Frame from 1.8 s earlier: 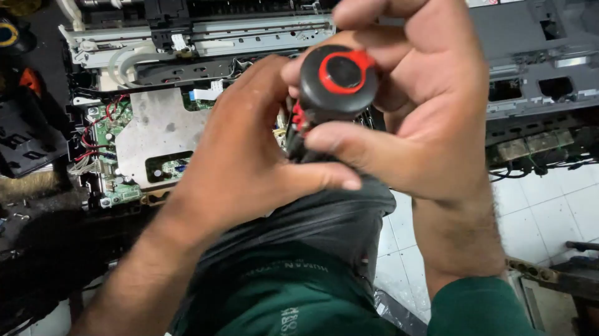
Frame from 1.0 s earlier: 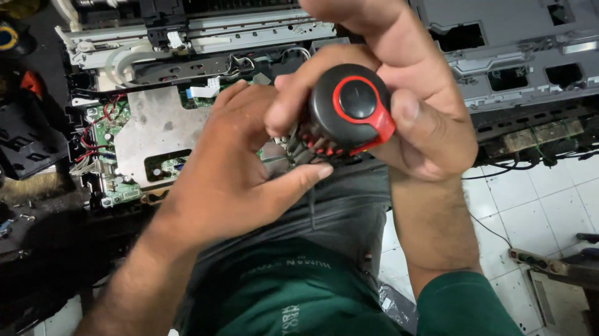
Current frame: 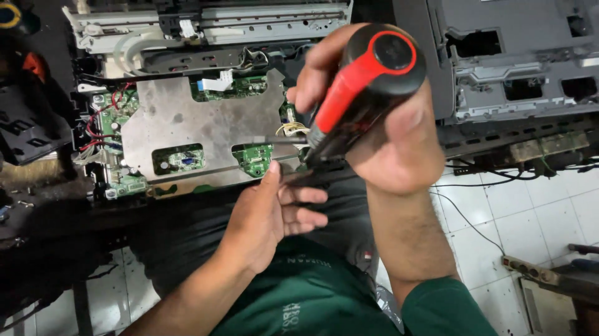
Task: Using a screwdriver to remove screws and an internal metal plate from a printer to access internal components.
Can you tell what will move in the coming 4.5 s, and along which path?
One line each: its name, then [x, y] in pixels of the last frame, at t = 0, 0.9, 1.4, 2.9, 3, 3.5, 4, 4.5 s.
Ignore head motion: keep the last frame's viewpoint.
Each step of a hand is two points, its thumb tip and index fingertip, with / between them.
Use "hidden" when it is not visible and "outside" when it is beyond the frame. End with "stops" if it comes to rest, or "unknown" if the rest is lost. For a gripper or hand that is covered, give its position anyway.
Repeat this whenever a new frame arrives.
black and red multi-bit screwdriver: [360, 93] [393, 88] [387, 87] [438, 96] [499, 103] [500, 101] [472, 115] [470, 214]
left hand: [272, 165]/[312, 177] [277, 167]/[312, 200] [275, 167]/[313, 203] [332, 181]/[315, 154] [330, 175]/[330, 151] [338, 173]/[343, 141] [384, 162]/[394, 139] [358, 182]/[387, 189]
right hand: [407, 112]/[315, 62] [491, 80]/[390, 36] [474, 79]/[390, 30] [405, 122]/[394, 55] [538, 98]/[488, 51] [565, 90]/[530, 69] [541, 110]/[499, 88] [445, 235]/[487, 179]

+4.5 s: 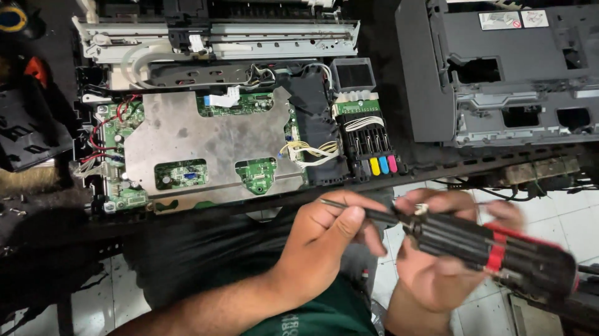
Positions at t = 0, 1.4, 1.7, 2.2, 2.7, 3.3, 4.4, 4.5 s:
black and red multi-bit screwdriver: [473, 245] [407, 263] [412, 260] [443, 236] [408, 210] [400, 212] [431, 218] [428, 214]
left hand: [362, 207]/[389, 213] [292, 196]/[263, 191] [293, 195]/[263, 194] [294, 195]/[265, 194] [295, 188]/[268, 192] [295, 188]/[268, 190] [291, 193]/[265, 186] [287, 190]/[262, 184]
right hand: [447, 265]/[489, 209] [349, 230]/[362, 220] [357, 231]/[367, 217] [391, 242]/[379, 229] [369, 219]/[353, 217] [359, 218]/[343, 210] [358, 193]/[370, 185] [357, 189]/[368, 184]

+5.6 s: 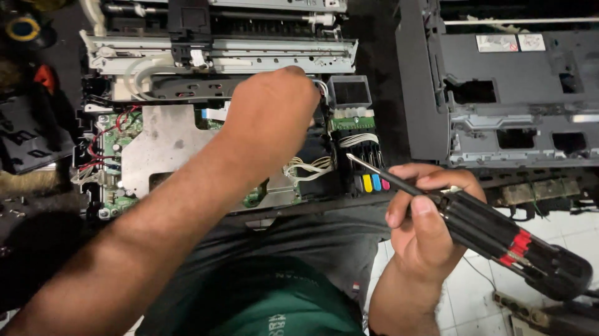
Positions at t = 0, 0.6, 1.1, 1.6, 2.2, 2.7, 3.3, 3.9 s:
black and red multi-bit screwdriver: [496, 237] [473, 137] [354, 18] [342, 24] [343, 40] [266, 57] [238, 38] [296, 21]
left hand: [287, 120]/[294, 121] [304, 94]/[290, 115] [296, 100]/[298, 111] [289, 101]/[287, 111] [281, 100]/[288, 108] [280, 70]/[270, 1] [289, 25]/outside [319, 27]/[287, 3]
right hand: [419, 201]/[425, 190] [367, 138]/[369, 122] [290, 54]/[305, 58] [284, 59]/[298, 52] [287, 87]/[291, 65] [301, 98]/[296, 53] [277, 81]/[286, 58] [313, 99]/[306, 72]

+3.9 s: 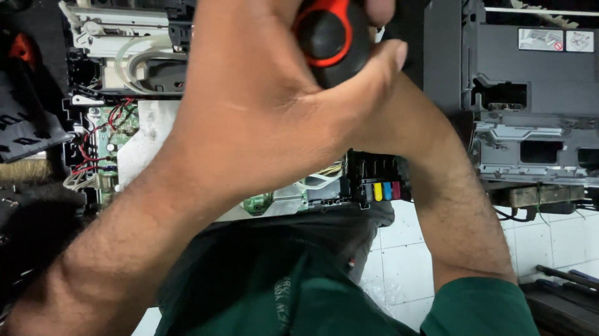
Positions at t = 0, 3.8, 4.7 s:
black and red multi-bit screwdriver: [332, 39] [364, 56] [378, 53]
left hand: [369, 74]/[335, 48] [358, 131]/[349, 50] [339, 121]/[325, 47]
right hand: [337, 113]/[332, 84] [360, 99]/[329, 47] [320, 92]/[351, 14]

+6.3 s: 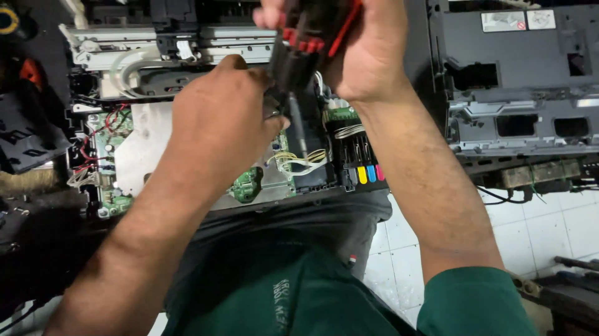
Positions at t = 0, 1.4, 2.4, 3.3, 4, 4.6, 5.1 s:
black and red multi-bit screwdriver: [307, 42] [439, 55] [444, 54] [438, 51] [440, 56] [429, 51] [425, 51]
left hand: [280, 123]/[268, 95] [282, 128]/[277, 117] [282, 114]/[274, 116] [276, 118]/[275, 116] [273, 112]/[290, 107] [280, 121]/[293, 115] [281, 107]/[290, 109]
right hand: outside/[295, 15] outside/[456, 22] outside/[431, 36] outside outside outside outside

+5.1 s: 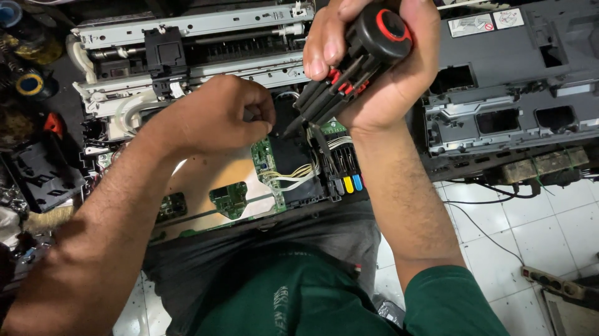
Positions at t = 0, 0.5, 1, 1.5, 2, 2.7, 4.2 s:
black and red multi-bit screwdriver: [354, 70] [355, 70] [354, 70] [398, 69] [541, 198] [522, 200] [339, 164]
yellow and white wire bundle with connector: [287, 177] [287, 177] [287, 177] [287, 177] [287, 177] hidden [303, 196]
left hand: [260, 129]/[270, 130] [256, 128]/[262, 131] [268, 130]/[256, 131] [281, 125]/[277, 136] [298, 186]/[273, 161] [285, 192]/[298, 198] [298, 259]/[305, 231]
right hand: outside/[342, 21] [411, 2]/[344, 23] [411, 0]/[344, 22] [497, 0]/[413, 43] [576, 190]/[581, 162] [532, 255]/[551, 238] [299, 103]/[286, 112]

